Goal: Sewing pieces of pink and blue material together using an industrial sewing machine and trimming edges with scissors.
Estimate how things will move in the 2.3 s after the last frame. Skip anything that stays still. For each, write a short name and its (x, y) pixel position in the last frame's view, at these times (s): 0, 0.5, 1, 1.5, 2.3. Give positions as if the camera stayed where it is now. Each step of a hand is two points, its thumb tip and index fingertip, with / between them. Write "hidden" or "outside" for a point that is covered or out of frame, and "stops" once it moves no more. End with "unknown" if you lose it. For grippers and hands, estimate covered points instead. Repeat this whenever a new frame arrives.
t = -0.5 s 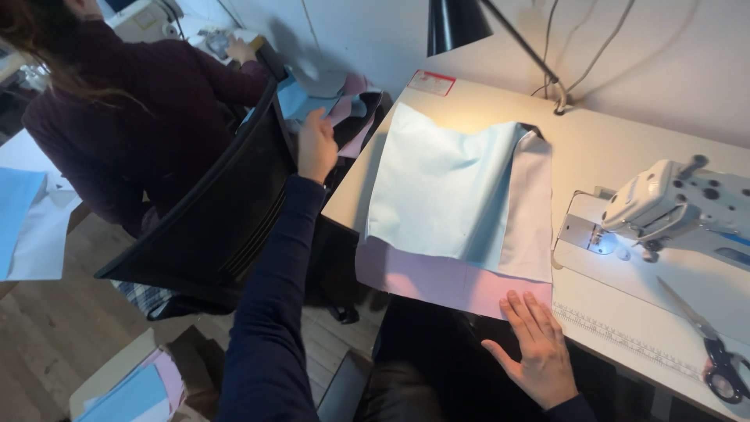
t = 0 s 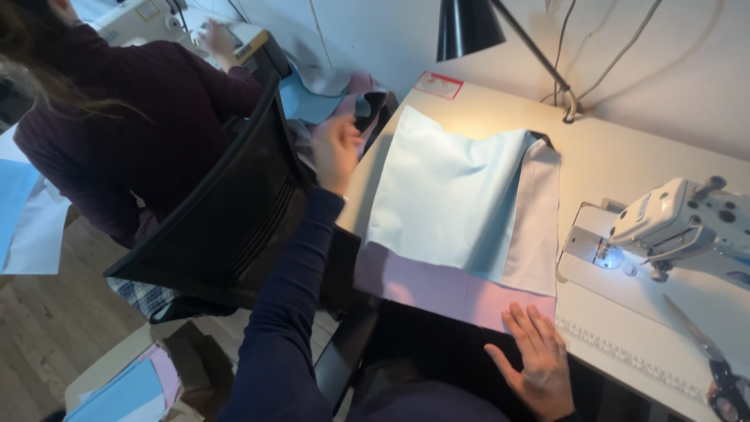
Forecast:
pink and light blue sewn fabric: (462, 220) (462, 219) (457, 206) (427, 228) (440, 223)
black-handled scissors: (712, 355) (712, 355) (712, 355) (712, 355) (607, 368)
left hand: (354, 133)/(353, 124) (417, 100)/(410, 103) (522, 93)/(515, 92) (519, 210)/(518, 207) (519, 243)/(518, 241)
right hand: (490, 350)/(508, 312) (491, 364)/(501, 327) (406, 318)/(410, 276) (639, 357)/(650, 355) (597, 412)/(594, 397)

